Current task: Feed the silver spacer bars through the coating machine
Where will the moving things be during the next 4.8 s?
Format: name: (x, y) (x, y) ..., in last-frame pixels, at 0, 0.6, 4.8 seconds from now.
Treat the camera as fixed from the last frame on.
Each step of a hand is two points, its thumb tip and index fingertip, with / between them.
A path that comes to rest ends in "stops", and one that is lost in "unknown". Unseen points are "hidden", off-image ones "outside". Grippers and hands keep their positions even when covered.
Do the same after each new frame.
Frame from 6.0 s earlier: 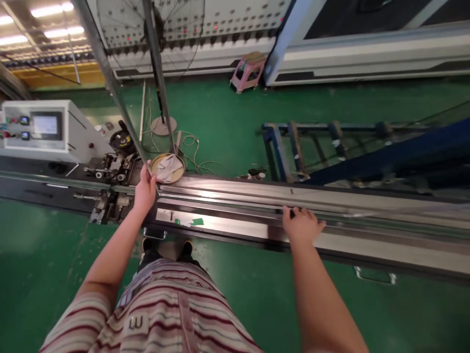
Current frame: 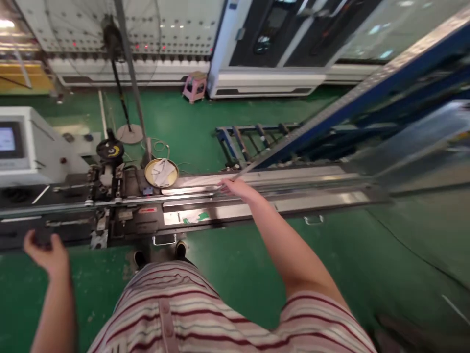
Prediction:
silver rectangular spacer bar frame: (176, 197) (126, 217) (92, 206)
right hand: (222, 181)/(218, 186) (149, 201)/(148, 206) (146, 189)/(145, 193)

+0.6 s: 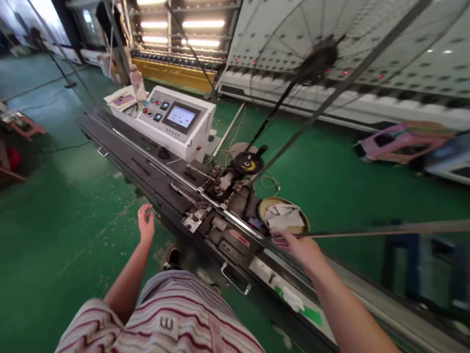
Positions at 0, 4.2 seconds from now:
silver rectangular spacer bar frame: (235, 221) (215, 188)
left hand: (152, 213)/(151, 207) (155, 159)/(146, 146)
right hand: (277, 230)/(270, 232) (284, 216)/(276, 217)

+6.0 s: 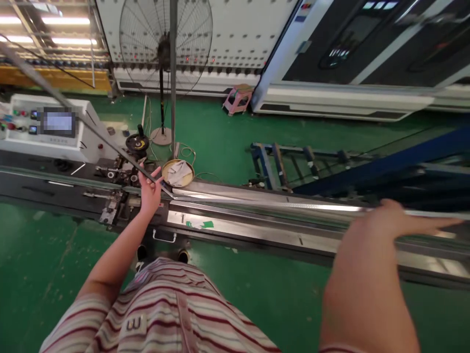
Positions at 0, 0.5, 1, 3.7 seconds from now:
silver rectangular spacer bar frame: (257, 203) (249, 204) (177, 191) (107, 105)
left hand: (159, 180)/(140, 166) (178, 178)/(168, 160) (120, 170)/(109, 152) (29, 251)/(31, 249)

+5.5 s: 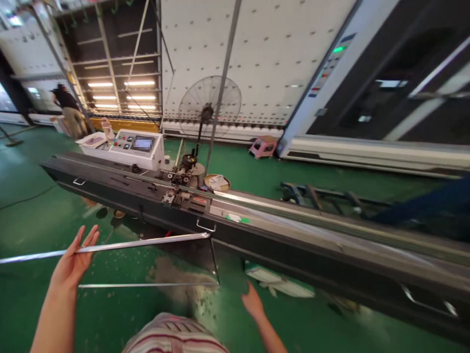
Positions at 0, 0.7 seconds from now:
left hand: (79, 238)/(85, 225) (67, 241)/(82, 231)
right hand: (230, 283)/(231, 278) (208, 239)/(201, 229)

